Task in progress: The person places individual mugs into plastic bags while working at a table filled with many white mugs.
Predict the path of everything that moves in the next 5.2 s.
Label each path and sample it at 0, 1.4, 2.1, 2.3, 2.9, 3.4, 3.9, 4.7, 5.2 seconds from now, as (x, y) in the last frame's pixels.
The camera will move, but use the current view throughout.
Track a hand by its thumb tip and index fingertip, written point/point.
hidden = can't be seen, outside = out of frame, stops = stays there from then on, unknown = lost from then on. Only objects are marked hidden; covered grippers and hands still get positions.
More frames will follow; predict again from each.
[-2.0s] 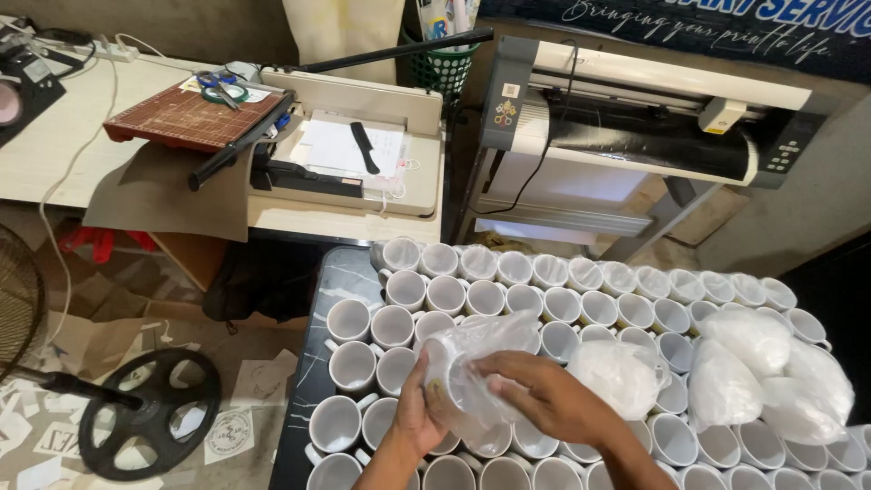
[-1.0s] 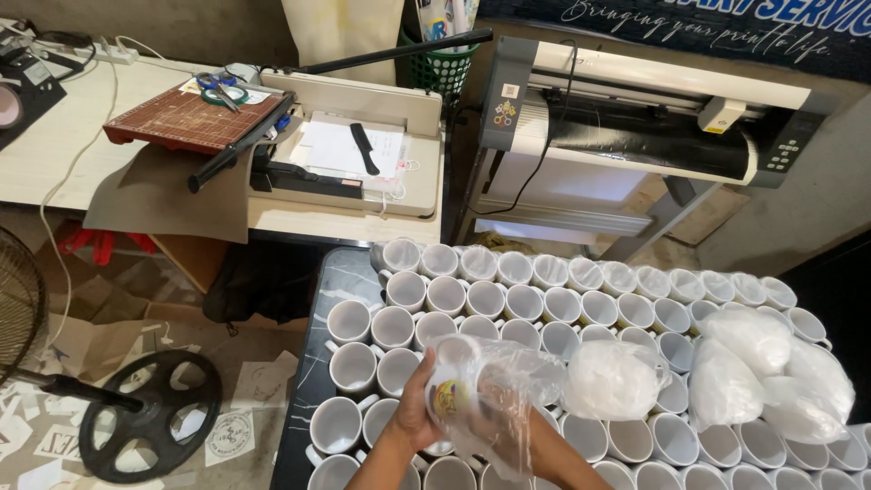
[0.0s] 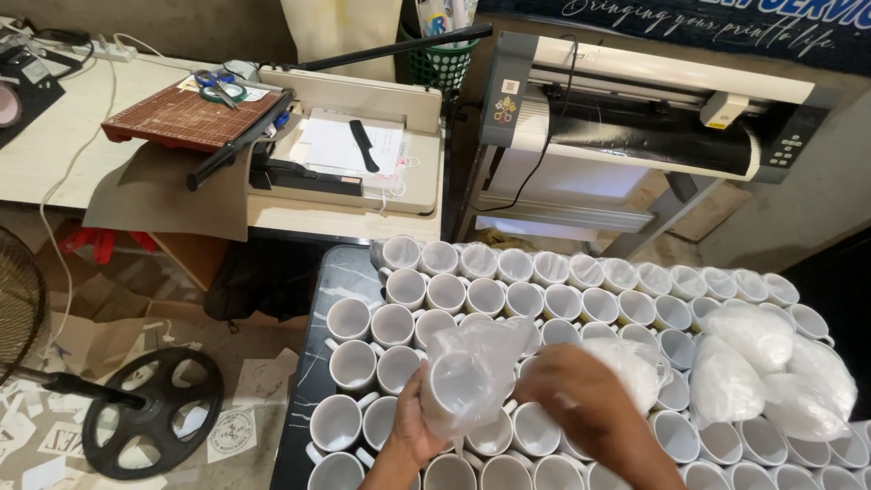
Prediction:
white mug with yellow logo: (456, 388) (462, 402) (459, 392) (458, 389) (454, 383) (438, 344) (355, 242) (348, 262) (362, 269)
clear plastic bag: (474, 367) (459, 391) (454, 384) (453, 384) (454, 381) (438, 345) (351, 245) (347, 261) (362, 268)
left hand: (422, 360)/(463, 358) (440, 370)/(477, 375) (424, 358)/(465, 359) (418, 359)/(456, 357) (434, 360)/(452, 346) (399, 338)/(411, 325) (338, 262)/(334, 242) (337, 265)/(342, 257) (348, 266)/(345, 259)
right hand: (531, 410)/(518, 399) (442, 453)/(474, 425) (450, 445)/(454, 399) (458, 425)/(463, 390) (464, 381)/(474, 350) (454, 333)/(465, 311) (344, 247)/(367, 218) (346, 271)/(355, 240) (399, 249)/(404, 251)

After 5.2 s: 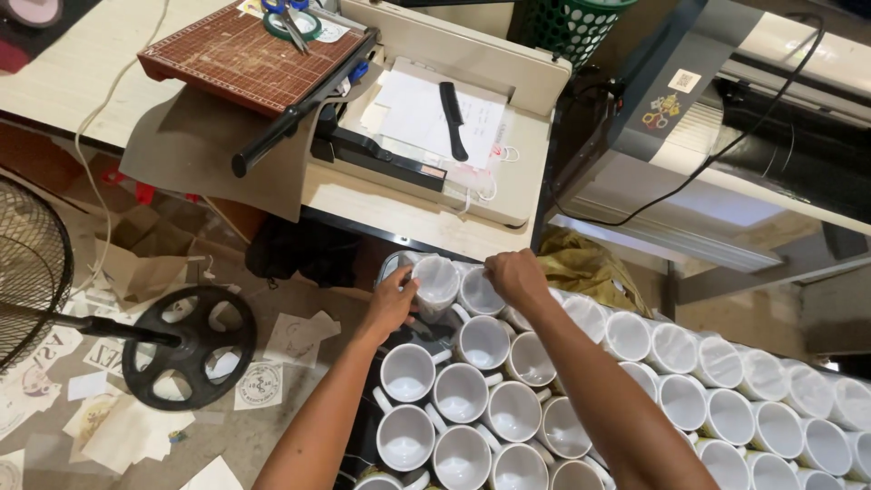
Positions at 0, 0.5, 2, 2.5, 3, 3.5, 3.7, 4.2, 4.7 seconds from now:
left hand: (418, 281)/(415, 267) (418, 284)/(413, 272) outside outside outside outside outside outside/(534, 463) outside/(469, 462)
right hand: (487, 273)/(492, 275) (491, 280)/(493, 271) outside outside outside outside outside outside (525, 388)/(514, 370)

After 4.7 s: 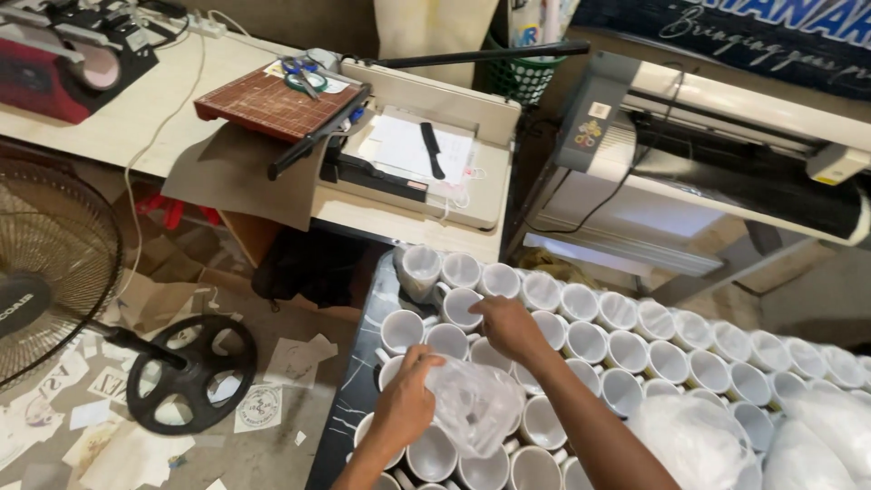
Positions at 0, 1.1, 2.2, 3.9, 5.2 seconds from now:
white mug with yellow logo: (463, 309) (479, 293) (544, 373) (517, 390) (502, 408)
clear plastic bag: (474, 404) (478, 397) (549, 358) (546, 412) (524, 413)
left hand: (421, 389)/(440, 362) (430, 384)/(448, 354) (523, 370)/(547, 322) (495, 362)/(528, 372) (469, 369)/(513, 378)
right hand: (483, 322)/(474, 310) (501, 320)/(493, 312) (543, 425)/(546, 415) outside/(584, 469) (558, 422)/(549, 373)

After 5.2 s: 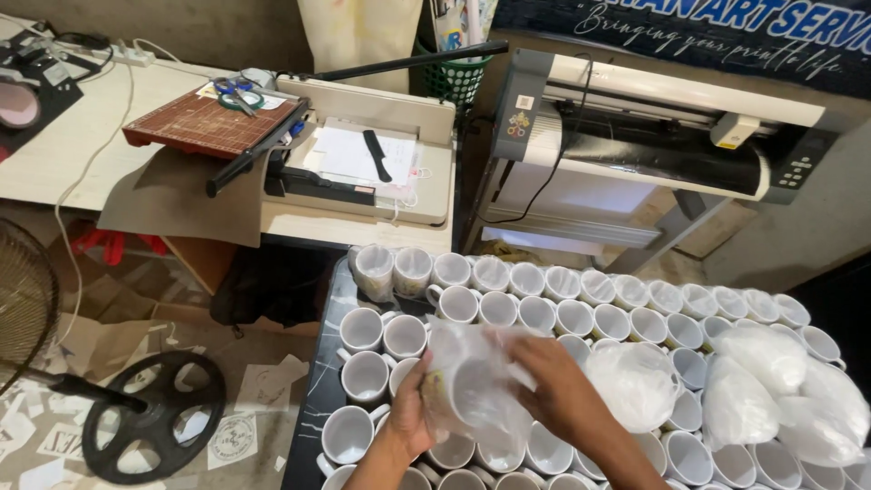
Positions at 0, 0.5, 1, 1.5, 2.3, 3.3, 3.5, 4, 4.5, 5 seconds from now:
white mug with yellow logo: (463, 387) (469, 367) (486, 360) (505, 357) (489, 374) (460, 374) (455, 369) (457, 365) (460, 370) (467, 368)
clear plastic bag: (479, 384) (496, 370) (506, 370) (519, 369) (508, 386) (468, 350) (465, 349) (469, 343) (472, 347) (487, 349)
left hand: (425, 352)/(469, 355) (442, 344)/(469, 340) (429, 348)/(458, 330) (476, 405)/(460, 346) (448, 332)/(472, 333) (425, 344)/(466, 338) (420, 350)/(461, 342) (419, 345)/(460, 342) (425, 350)/(468, 347) (430, 351)/(470, 345)
right hand: (507, 384)/(494, 340) (489, 420)/(478, 392) (505, 399)/(503, 393) (522, 384)/(517, 382) (502, 413)/(499, 404) (519, 324)/(516, 312) (530, 339)/(539, 318) (497, 381)/(499, 372) (512, 376)/(502, 354) (493, 395)/(504, 313)

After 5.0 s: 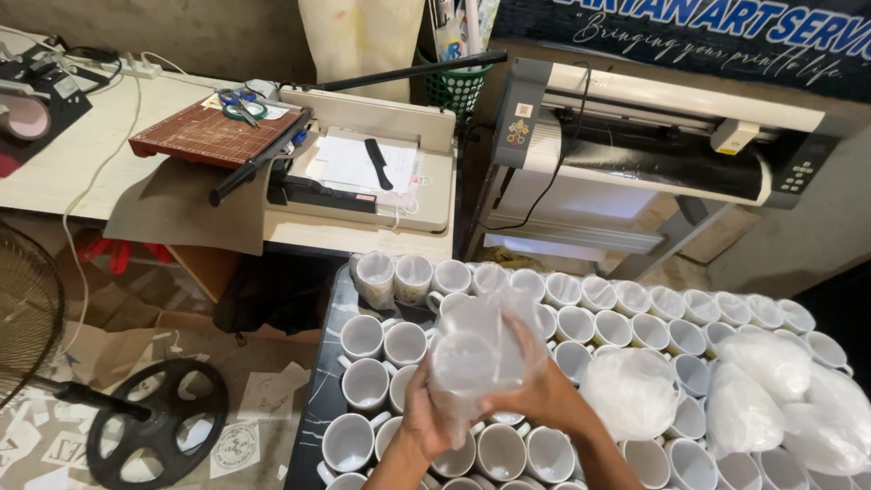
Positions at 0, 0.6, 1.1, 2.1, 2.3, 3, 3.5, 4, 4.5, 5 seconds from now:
white mug with yellow logo: (465, 370) (484, 386) (477, 394) (456, 372) (458, 369) (462, 361) (488, 333) (497, 308) (482, 292) (394, 253)
clear plastic bag: (485, 351) (492, 375) (476, 391) (450, 375) (451, 376) (458, 363) (484, 329) (492, 303) (477, 286) (391, 254)
left hand: (429, 354)/(469, 348) (447, 360)/(497, 360) (451, 360)/(483, 375) (422, 346)/(463, 346) (423, 347)/(463, 348) (432, 349)/(446, 338) (374, 343)/(357, 304) (370, 354)/(365, 310) (363, 351)/(360, 308) (368, 356)/(364, 314)
right hand: (490, 396)/(500, 315) (508, 333)/(510, 332) (461, 385)/(490, 379) (469, 386)/(463, 362) (452, 397)/(465, 378) (468, 373)/(482, 337) (519, 315)/(495, 313) (528, 294)/(504, 289) (512, 275)/(492, 275) (400, 258)/(416, 231)

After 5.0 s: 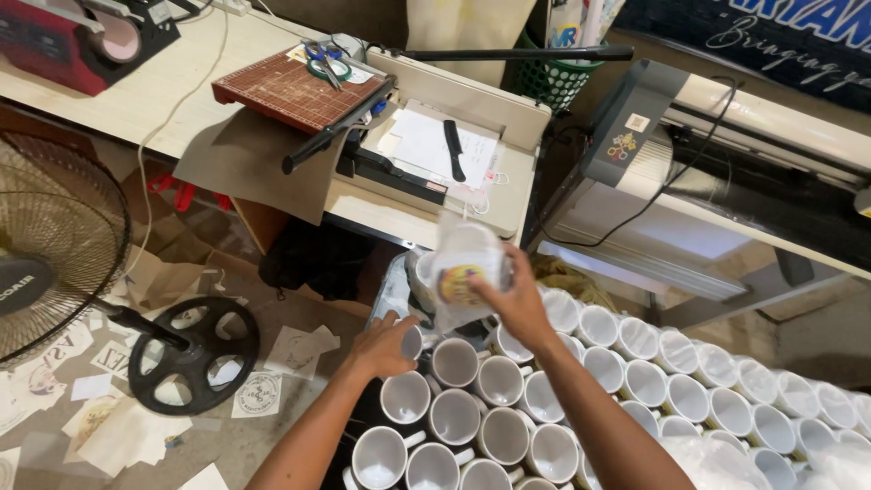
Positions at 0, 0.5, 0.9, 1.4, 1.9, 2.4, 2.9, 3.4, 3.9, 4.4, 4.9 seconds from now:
white mug with yellow logo: (468, 269) (418, 283) (433, 273) (431, 289) (446, 298) (438, 302) (429, 315) (425, 306) (427, 315) (431, 312) (432, 310)
clear plastic bag: (464, 269) (412, 284) (431, 273) (431, 288) (443, 298) (432, 303) (427, 315) (425, 306) (429, 316) (433, 313) (434, 310)
left hand: (412, 370)/(415, 319) (421, 367)/(403, 316) (445, 323)/(412, 261) (430, 322)/(426, 257) (423, 335)/(411, 290) (399, 339)/(410, 323) (399, 335)/(401, 320) (415, 312)/(403, 297) (412, 300)/(424, 269) (420, 292)/(434, 282) (418, 292)/(432, 280)
right hand: (476, 279)/(498, 247) (406, 302)/(420, 255) (428, 272)/(468, 258) (441, 336)/(436, 246) (452, 319)/(449, 265) (440, 327)/(447, 272) (433, 345)/(416, 290) (426, 339)/(415, 302) (480, 312)/(476, 288) (486, 302)/(479, 299) (486, 301)/(479, 300)

